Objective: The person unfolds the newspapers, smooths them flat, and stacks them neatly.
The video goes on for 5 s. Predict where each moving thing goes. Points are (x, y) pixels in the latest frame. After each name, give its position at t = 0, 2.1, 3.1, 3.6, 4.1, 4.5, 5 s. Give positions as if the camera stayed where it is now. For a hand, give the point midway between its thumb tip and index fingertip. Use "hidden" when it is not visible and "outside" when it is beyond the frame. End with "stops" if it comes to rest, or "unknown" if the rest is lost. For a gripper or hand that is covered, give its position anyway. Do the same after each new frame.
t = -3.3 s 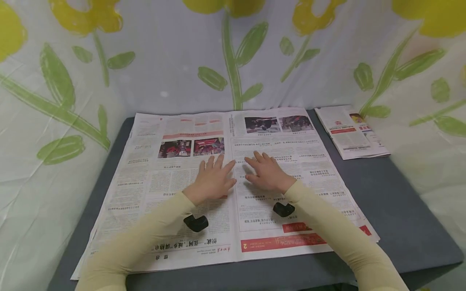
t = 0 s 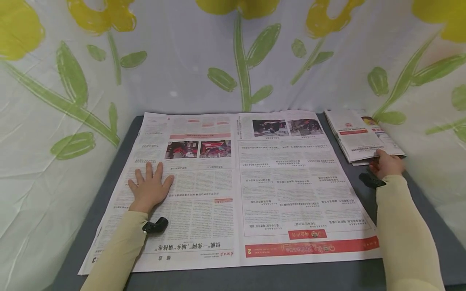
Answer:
newspaper with orange feature page: (363, 135) (305, 117) (239, 173) (239, 173) (239, 173) (238, 173) (260, 168)
right hand: (373, 151) (330, 124) (257, 203) (230, 184) (214, 187) (235, 165) (294, 165)

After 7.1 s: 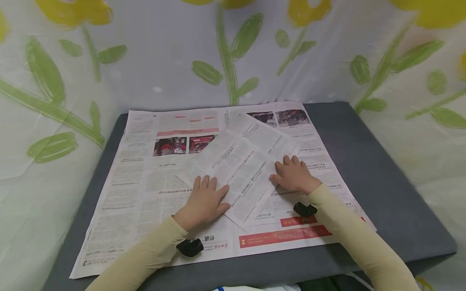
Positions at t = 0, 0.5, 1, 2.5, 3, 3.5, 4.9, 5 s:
newspaper with orange feature page: (240, 166) (242, 166) (241, 166) (213, 160) (220, 162) (221, 164) (214, 177) (211, 181)
left hand: (226, 195) (250, 209) (273, 185) (158, 155) (140, 185) unknown
right hand: (269, 171) (262, 150) (280, 167) (271, 183) (284, 175) (267, 173) (223, 206) (231, 204)

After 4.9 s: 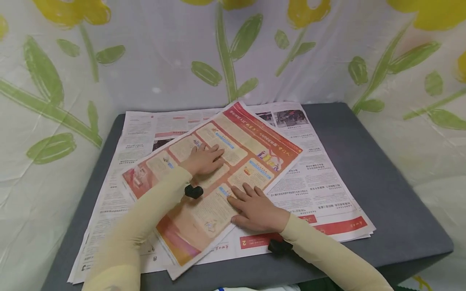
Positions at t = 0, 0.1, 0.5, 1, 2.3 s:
left hand: (220, 155) (214, 158) (201, 168) (199, 168) (153, 187)
right hand: (225, 207) (233, 205) (251, 180) (250, 176) (157, 215)

